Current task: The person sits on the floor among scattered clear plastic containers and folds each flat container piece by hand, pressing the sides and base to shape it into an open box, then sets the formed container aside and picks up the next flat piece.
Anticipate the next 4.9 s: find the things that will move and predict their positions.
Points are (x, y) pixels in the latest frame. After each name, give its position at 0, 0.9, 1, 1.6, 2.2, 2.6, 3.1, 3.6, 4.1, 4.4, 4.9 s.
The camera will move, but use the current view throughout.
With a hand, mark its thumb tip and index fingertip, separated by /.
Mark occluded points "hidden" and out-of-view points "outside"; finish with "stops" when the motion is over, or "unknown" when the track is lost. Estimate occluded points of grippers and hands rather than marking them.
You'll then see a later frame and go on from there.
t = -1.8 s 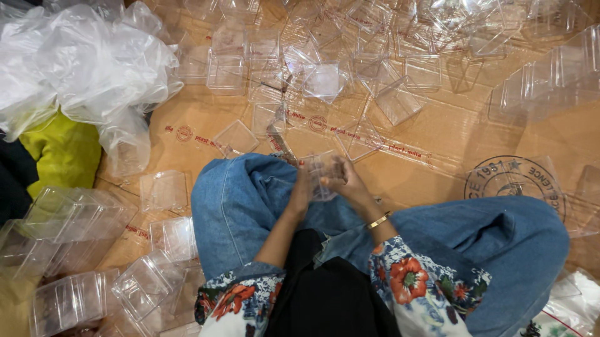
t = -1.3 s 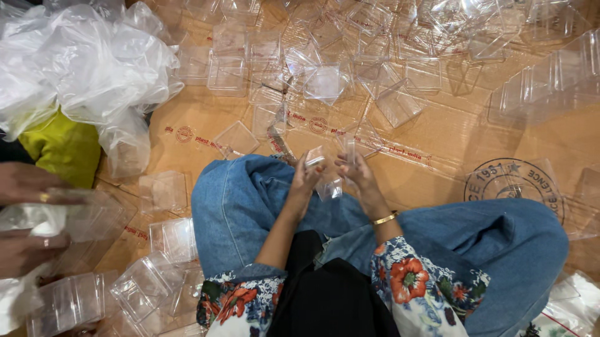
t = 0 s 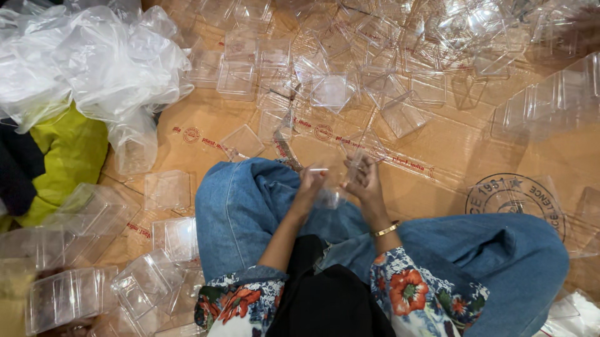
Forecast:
clear plastic box: (323, 187) (327, 189) (331, 187) (328, 186) (326, 180) (324, 181) (328, 182) (338, 178) (351, 184) (355, 186) (139, 165)
left hand: (324, 172)/(320, 158) (310, 170)/(319, 153) (328, 187)/(326, 154) (313, 171)/(321, 158) (317, 185)/(312, 156) (312, 187)/(309, 156) (318, 183)/(316, 156) (333, 179)/(324, 157) (359, 205)/(339, 168) (355, 210)/(345, 168) (171, 165)/(107, 166)
right hand: (342, 184)/(355, 156) (335, 192)/(353, 155) (340, 184)/(352, 157) (331, 193)/(345, 162) (327, 205)/(336, 160) (329, 206)/(333, 159) (332, 208)/(337, 163) (328, 199)/(351, 153) (383, 154)/(356, 168) (374, 154)/(351, 167) (369, 158)/(367, 150)

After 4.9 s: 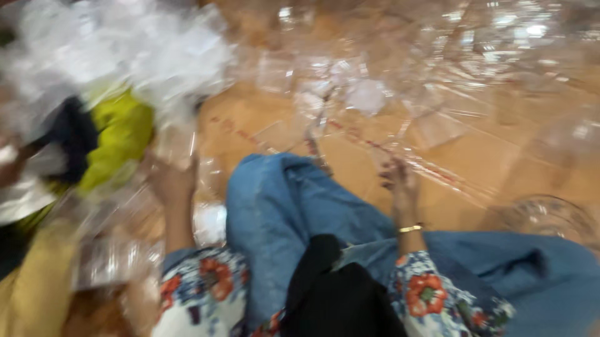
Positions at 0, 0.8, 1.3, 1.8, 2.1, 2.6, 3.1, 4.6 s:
clear plastic box: (174, 150) (181, 171) stops
clear plastic box: hidden hidden hidden (443, 149) (443, 149) (438, 145) (350, 179) (362, 181)
clear plastic box: hidden hidden (528, 207) (431, 199) stops
flat clear plastic piece: hidden hidden hidden (477, 187) (487, 175) (519, 168) stops
left hand: (204, 152)/(147, 147) (350, 195)/(340, 163) (356, 194)/(347, 168) (358, 192)/(349, 168) (357, 190)/(350, 167) (359, 183)/(343, 155) (345, 175)/(342, 156) (355, 187)/(356, 163)
right hand: (395, 165)/(393, 157) (554, 222)/(565, 212) (531, 253)/(528, 220) (481, 209)/(487, 165) (490, 178)/(504, 162) (424, 169)/(420, 163) (422, 156)/(449, 131) (358, 207)/(376, 161)

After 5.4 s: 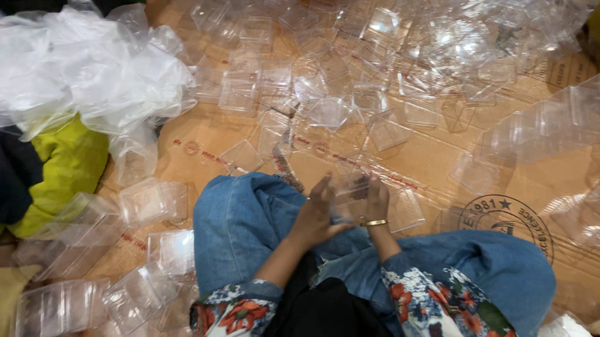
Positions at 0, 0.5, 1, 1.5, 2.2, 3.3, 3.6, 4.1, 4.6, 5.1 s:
clear plastic box: (351, 197) (251, 157) (84, 218) stops
clear plastic box: (404, 209) (404, 209) (404, 209) (398, 205) (319, 187) (327, 199) stops
flat clear plastic piece: (358, 168) (358, 168) (358, 168) (358, 168) (353, 175) (343, 190) (345, 187) (329, 193) stops
left hand: (350, 227)/(334, 183) (270, 174)/(229, 161) (164, 194)/(120, 207) (338, 202)/(322, 185) (310, 187)/(313, 173) (317, 184)/(329, 178) (321, 184)/(330, 179) (314, 187)/(320, 177) (321, 192)/(323, 178) (315, 194)/(316, 176)
right hand: (377, 175)/(358, 179) (386, 168)/(370, 162) (535, 193)/(541, 182) (380, 209)/(409, 169) (342, 185)/(351, 181) (338, 206)/(352, 172) (335, 202)/(351, 171) (330, 217)/(339, 183) (333, 223)/(341, 187) (332, 222)/(338, 185)

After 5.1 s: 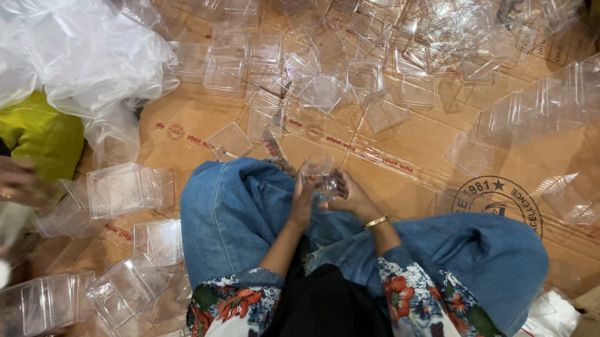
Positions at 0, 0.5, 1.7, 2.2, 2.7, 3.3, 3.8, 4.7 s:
clear plastic box: (322, 183) (321, 183) (342, 189) (353, 182) (356, 181) (326, 169) (340, 185) (135, 227)
flat clear plastic piece: (324, 181) (323, 179) (344, 187) (355, 180) (358, 179) (327, 167) (342, 183) (135, 226)
left hand: (310, 178)/(309, 159) (317, 182)/(311, 159) (346, 202)/(329, 173) (348, 202)/(325, 175) (347, 202)/(333, 182) (337, 193)/(314, 153) (338, 202)/(326, 167) (180, 226)/(92, 231)
right hand: (327, 206)/(332, 168) (328, 212)/(329, 169) (373, 163)/(357, 163) (395, 168)/(361, 165) (401, 159)/(366, 161) (353, 171)/(345, 157) (352, 170)/(366, 165) (314, 204)/(313, 175)

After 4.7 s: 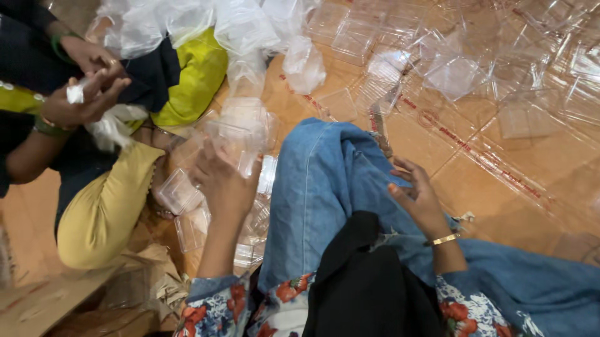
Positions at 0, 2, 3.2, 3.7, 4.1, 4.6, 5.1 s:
clear plastic box: (234, 150) (239, 171) stops
flat clear plastic piece: (234, 148) (239, 170) stops
flat clear plastic piece: hidden (596, 184) (457, 161) (438, 164) (416, 178) (443, 163) (415, 171)
left hand: (265, 162)/(207, 140) (402, 162)/(405, 150) (402, 167)/(409, 149) (415, 173)/(417, 160) (405, 160)/(412, 151) (413, 169)/(418, 156) (405, 162)/(408, 146)
right hand: (389, 187)/(398, 159) (577, 152)/(588, 158) (442, 166)/(466, 145) (427, 174)/(450, 148) (405, 198)/(416, 169) (433, 174)/(451, 150) (409, 180)/(429, 154)

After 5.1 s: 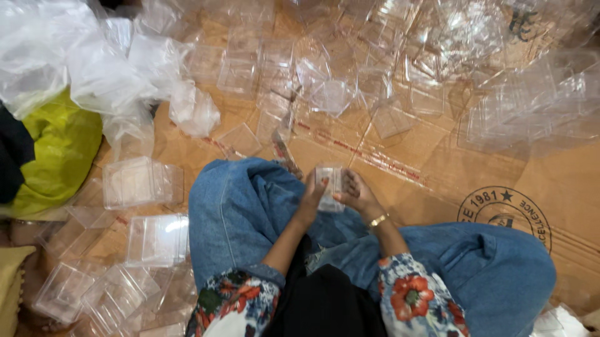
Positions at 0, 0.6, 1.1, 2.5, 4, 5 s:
clear plastic box: (330, 188) (335, 185) (336, 180) (332, 191) (335, 195) (348, 188)
flat clear plastic piece: (336, 185) (339, 182) (342, 178) (336, 185) (337, 188) (350, 185)
left hand: (325, 178)/(323, 162) (332, 184)/(331, 168) (334, 196)/(323, 166) (317, 177)/(325, 165) (323, 177)/(331, 168) (354, 207)/(332, 166)
right hand: (333, 193)/(343, 164) (334, 209)/(349, 161) (332, 193)/(361, 156) (332, 197)/(339, 169) (332, 199)/(342, 174) (371, 160)/(356, 170)

